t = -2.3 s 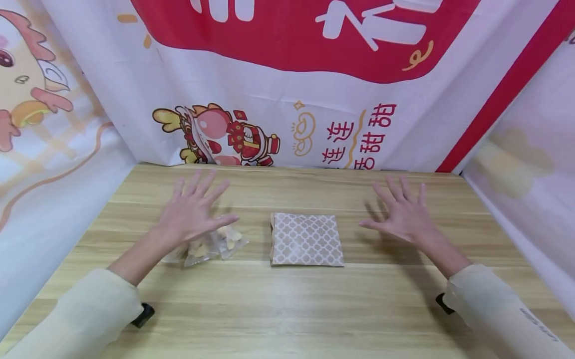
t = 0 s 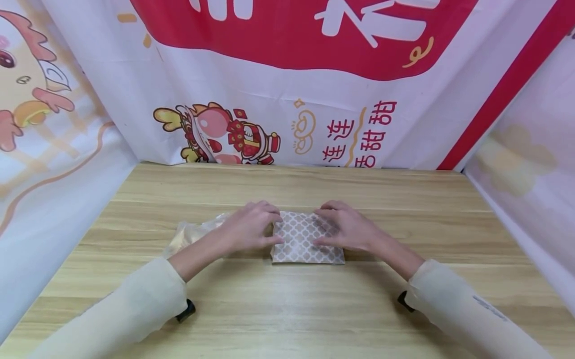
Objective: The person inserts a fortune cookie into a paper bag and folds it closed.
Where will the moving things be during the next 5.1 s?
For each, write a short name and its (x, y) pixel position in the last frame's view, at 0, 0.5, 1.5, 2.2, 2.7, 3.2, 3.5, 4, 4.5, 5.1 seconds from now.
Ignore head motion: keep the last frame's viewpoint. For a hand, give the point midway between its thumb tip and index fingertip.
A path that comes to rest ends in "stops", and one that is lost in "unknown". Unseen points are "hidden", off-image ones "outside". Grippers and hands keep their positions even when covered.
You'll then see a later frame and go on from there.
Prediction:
left hand: (279, 231) (271, 236) (270, 238) (270, 240) (272, 239) (273, 237) (274, 233) (273, 233) (272, 226) (274, 221)
right hand: (309, 226) (300, 235) stops

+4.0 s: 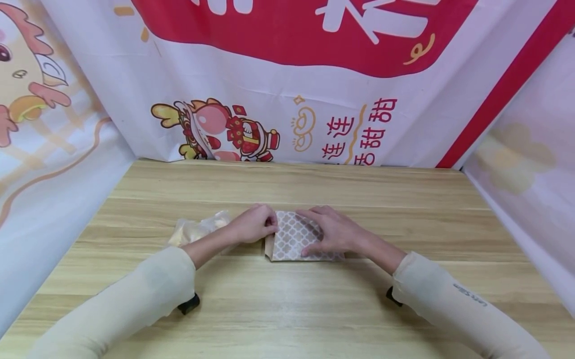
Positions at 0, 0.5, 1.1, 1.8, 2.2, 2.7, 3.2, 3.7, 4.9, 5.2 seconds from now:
left hand: (273, 230) (271, 224) (273, 219) (270, 226) (270, 230) (274, 226) (271, 226) (274, 213) stops

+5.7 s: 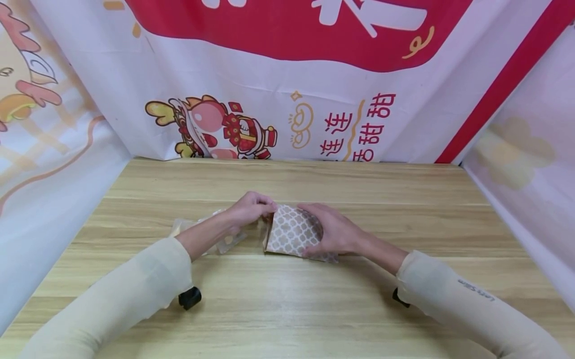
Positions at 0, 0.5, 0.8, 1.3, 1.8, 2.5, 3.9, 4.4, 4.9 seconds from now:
fortune cookie in clear wrapper: (227, 238) (227, 238) (227, 238) (227, 238) (227, 238) (228, 230) (234, 225) (240, 222) (249, 219)
left hand: (273, 210) (270, 221) (265, 233) (265, 222) (249, 223) (235, 229) (233, 221) (237, 221) (245, 219)

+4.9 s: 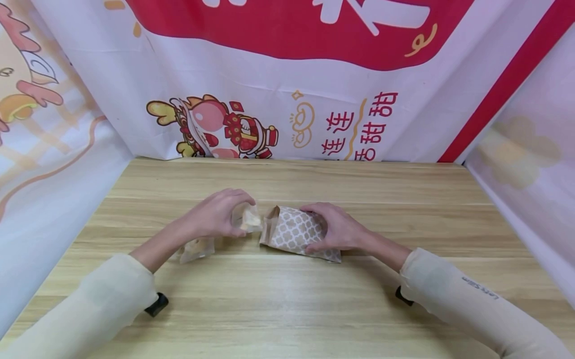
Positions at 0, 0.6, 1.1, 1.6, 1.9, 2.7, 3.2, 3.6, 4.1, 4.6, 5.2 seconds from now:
fortune cookie in clear wrapper: (250, 219) (257, 219) (262, 221) (262, 223) (261, 224) (264, 229) (265, 228) (267, 228) (270, 228) stops
left hand: (246, 219) (252, 220) (259, 219) (259, 222) (259, 222) (266, 226) (262, 229) (263, 224) (270, 227) stops

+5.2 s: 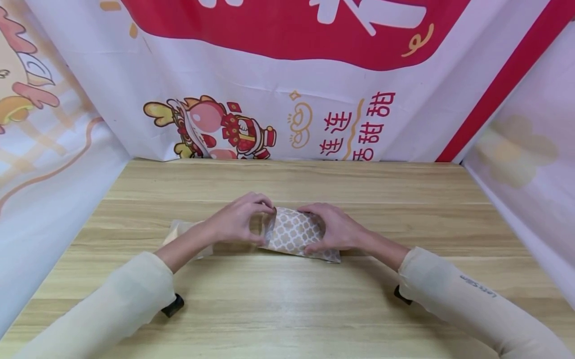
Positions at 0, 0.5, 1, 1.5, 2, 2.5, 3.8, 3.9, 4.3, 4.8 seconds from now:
left hand: (266, 229) (268, 232) (267, 230) (266, 230) (266, 238) (263, 239) (213, 228) (212, 232) (210, 244) (211, 244)

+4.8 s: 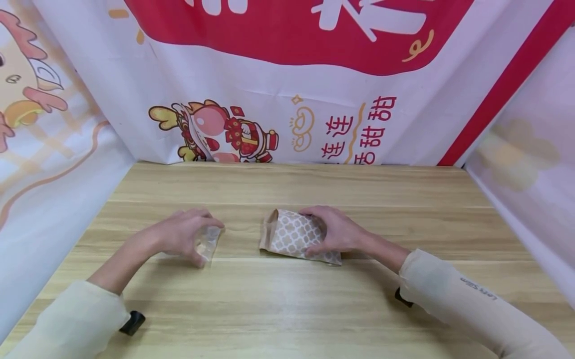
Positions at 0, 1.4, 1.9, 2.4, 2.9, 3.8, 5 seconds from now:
fortune cookie in clear wrapper: (208, 244) (221, 234) (229, 233) (241, 228) (253, 227) (261, 232) (264, 234)
left hand: (213, 246) (231, 231) (239, 229) (247, 228) (258, 231) (267, 237) (260, 231)

